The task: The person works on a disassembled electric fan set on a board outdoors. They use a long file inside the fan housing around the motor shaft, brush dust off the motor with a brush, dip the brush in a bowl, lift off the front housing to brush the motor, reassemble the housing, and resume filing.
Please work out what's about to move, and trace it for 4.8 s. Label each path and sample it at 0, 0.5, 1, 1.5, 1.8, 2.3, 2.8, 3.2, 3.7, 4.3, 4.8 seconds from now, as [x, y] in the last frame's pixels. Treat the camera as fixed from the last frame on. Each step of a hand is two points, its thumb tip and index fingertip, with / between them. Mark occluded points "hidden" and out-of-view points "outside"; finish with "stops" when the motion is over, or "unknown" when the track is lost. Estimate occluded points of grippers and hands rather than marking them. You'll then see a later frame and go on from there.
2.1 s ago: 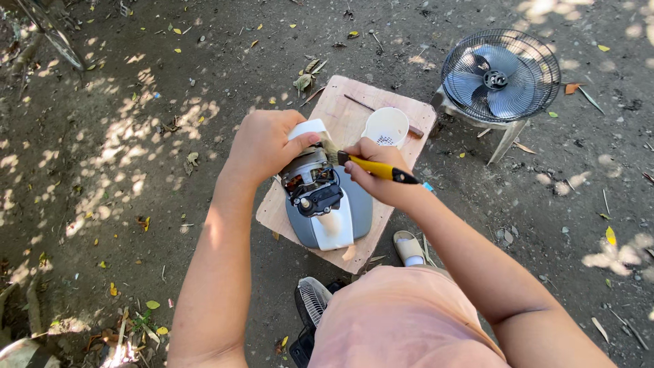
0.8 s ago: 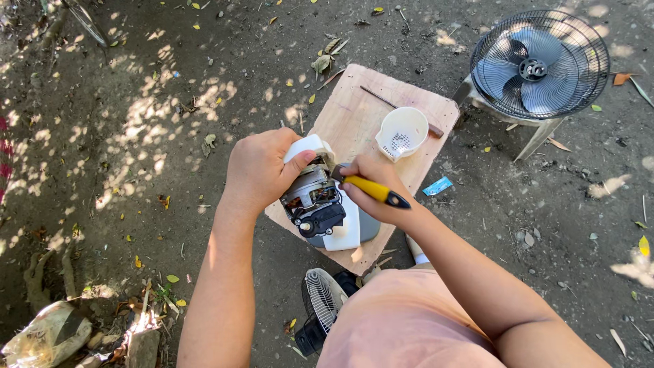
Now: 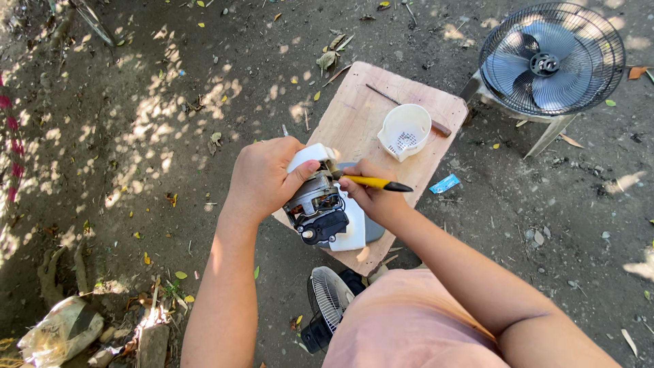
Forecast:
yellow-handled paintbrush: [364, 180] [366, 166] [406, 192] [384, 192] [395, 183] [386, 175] [362, 169] [373, 193] [365, 190] [363, 180] [360, 193]
left hand: [319, 160]/[302, 156] [320, 161]/[302, 155] [315, 159]/[298, 153] [307, 163]/[294, 158] [307, 166]/[294, 160] [311, 169]/[298, 160] [316, 168]/[301, 159] stops
right hand: [341, 182]/[345, 175] [343, 169]/[347, 171] [384, 191]/[383, 186] [363, 197]/[364, 188] [372, 188]/[369, 180] [364, 187]/[361, 181] [346, 179]/[342, 171] [351, 193]/[349, 182] [341, 191]/[343, 180] stops

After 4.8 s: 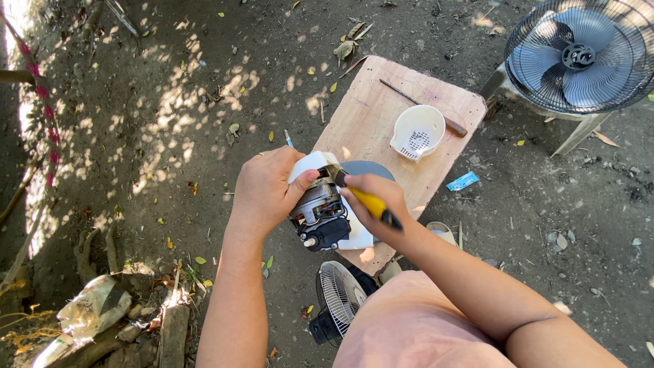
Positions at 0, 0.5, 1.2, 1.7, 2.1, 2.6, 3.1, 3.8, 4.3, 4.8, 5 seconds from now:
white fan body with exposed motor and grey base: [324, 204] [324, 205] [322, 205] [320, 201] [318, 198] [324, 202] [336, 187] [343, 185] [324, 208] [315, 196] [320, 189]
yellow-handled paintbrush: [366, 196] [369, 164] [414, 182] [427, 177] [437, 176] [368, 146] [375, 137] [420, 112] [396, 83] [411, 82] [411, 87]
left hand: [319, 172]/[303, 162] [322, 173]/[301, 163] [308, 177]/[294, 169] [316, 183]/[295, 167] [323, 198]/[292, 177] [256, 202]/[263, 178] [289, 172]/[293, 162] [324, 220]/[313, 198] [346, 197]/[325, 200] [311, 193]/[293, 194] [306, 190]/[288, 192]
right hand: [344, 191]/[347, 181] [349, 167]/[352, 175] [399, 188]/[391, 177] [418, 187]/[407, 180] [428, 177]/[418, 169] [353, 166]/[349, 150] [356, 147]/[349, 137] [400, 126]/[395, 113] [405, 106]/[381, 93] [409, 103]/[396, 90] [412, 106]/[395, 96]

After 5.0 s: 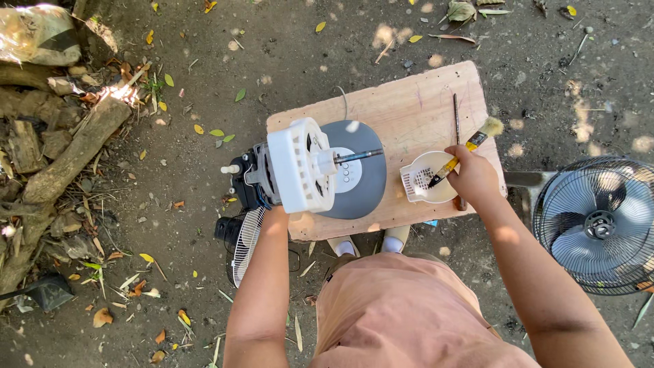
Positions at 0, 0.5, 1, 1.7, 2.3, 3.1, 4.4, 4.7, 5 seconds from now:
white fan body with exposed motor and grey base: [309, 169] [308, 167] [303, 171] [302, 169] [297, 165] [300, 159] [311, 143] [305, 144] [303, 139]
yellow-handled paintbrush: [463, 153] [459, 151] [427, 111] [385, 140] [391, 140] stops
left hand: [298, 150]/[283, 134] [332, 160]/[314, 142] [308, 166]/[299, 151] [329, 181]/[315, 168] [398, 173]/[434, 155] [322, 162]/[288, 155] [296, 175]/[269, 158] [293, 177]/[267, 153] [285, 167]/[270, 146]
right hand: [446, 169]/[444, 145] [443, 166]/[440, 144] [419, 134]/[408, 106] [387, 144]/[371, 115] [444, 144]/[450, 120] [446, 175]/[474, 153] [455, 175]/[507, 141] [366, 146]/[372, 99] [336, 133]/[333, 121]

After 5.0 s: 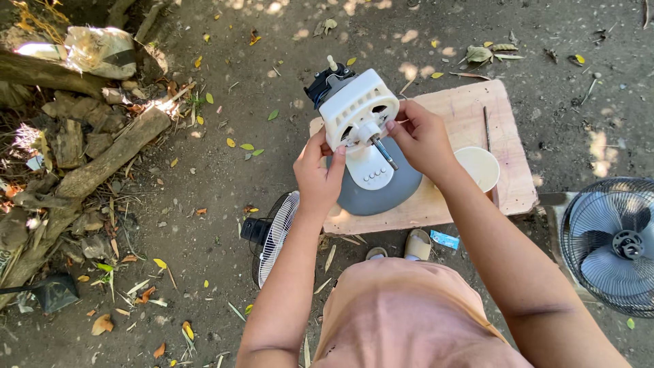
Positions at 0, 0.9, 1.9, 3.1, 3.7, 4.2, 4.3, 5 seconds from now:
long file-like screwdriver with brown handle: [489, 153] [489, 153] [489, 153] [489, 153] [489, 153] [486, 152] [496, 153] [502, 212]
small metal screw: hidden hidden hidden hidden hidden [359, 203] [352, 202] [385, 246]
left hand: [342, 147]/[331, 127] [342, 149]/[322, 125] [445, 163]/[437, 167] [441, 188]/[441, 192] [436, 198]/[429, 197] [363, 207]/[358, 201] [355, 206]/[350, 199] [380, 253]/[372, 222]
right hand: [388, 122]/[386, 112] [391, 129]/[391, 111] [535, 147]/[515, 136] [532, 217]/[522, 211] [482, 186]/[489, 176] [471, 174]/[484, 166] [487, 171]/[489, 170] [456, 260]/[464, 249]

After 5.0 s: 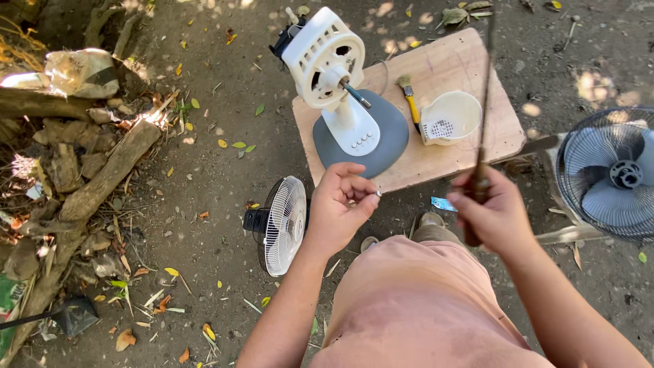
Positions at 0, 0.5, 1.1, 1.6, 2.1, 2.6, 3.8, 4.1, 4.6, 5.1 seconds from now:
white fan body with exposed motor and grey base: [333, 80] [333, 80] [333, 80] [327, 71] [329, 70] [330, 72] [325, 73] stops
long file-like screwdriver with brown handle: [482, 128] [414, 101] [430, 85] [462, 86] [463, 85] [427, 66] [326, 21] [294, 29] [273, 53] [287, 28]
small metal screw: [378, 192] [396, 192] [403, 165] [415, 158] [412, 156] [378, 115] hidden hidden hidden hidden
left hand: [374, 200]/[362, 171] [390, 198]/[383, 171] [317, 134]/[290, 124] [298, 55]/[276, 36] [296, 49]/[277, 39] [295, 53]/[278, 44] [311, 52]/[294, 45] stops
right hand: [450, 198]/[457, 185] [404, 201]/[413, 183] [409, 166]/[420, 150] [421, 160]/[433, 140] [417, 159]/[431, 137] [382, 119]/[400, 96] [334, 67]/[347, 51] [339, 68]/[347, 53] [341, 66]/[348, 52] [339, 61]/[360, 38]

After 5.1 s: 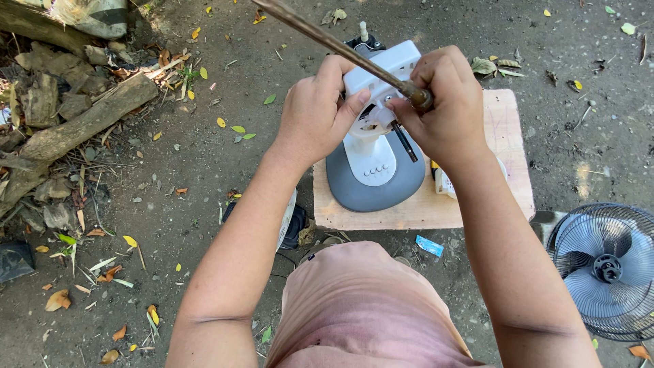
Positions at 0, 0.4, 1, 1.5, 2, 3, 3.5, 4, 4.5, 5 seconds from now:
white fan body with exposed motor and grey base: [375, 107] [375, 109] [375, 110] [377, 107] [380, 112] [383, 118] stops
long file-like screwdriver with brown handle: [353, 56] [339, 97] [336, 96] [349, 72] [464, 131] [454, 219] [455, 218] [456, 217] [457, 217] [466, 222]
left hand: [368, 91]/[351, 72] [369, 91]/[353, 73] [372, 91]/[355, 70] [371, 92]/[355, 71] [377, 119]/[350, 75] [379, 128]/[355, 83] stops
right hand: [391, 102]/[424, 89] [396, 108]/[405, 94] [398, 108]/[399, 95] [392, 106]/[404, 93] [479, 223]/[494, 200] [483, 280]/[498, 256] [484, 280]/[501, 255] [484, 279]/[503, 255] [484, 279]/[503, 257] [495, 283]/[519, 281]

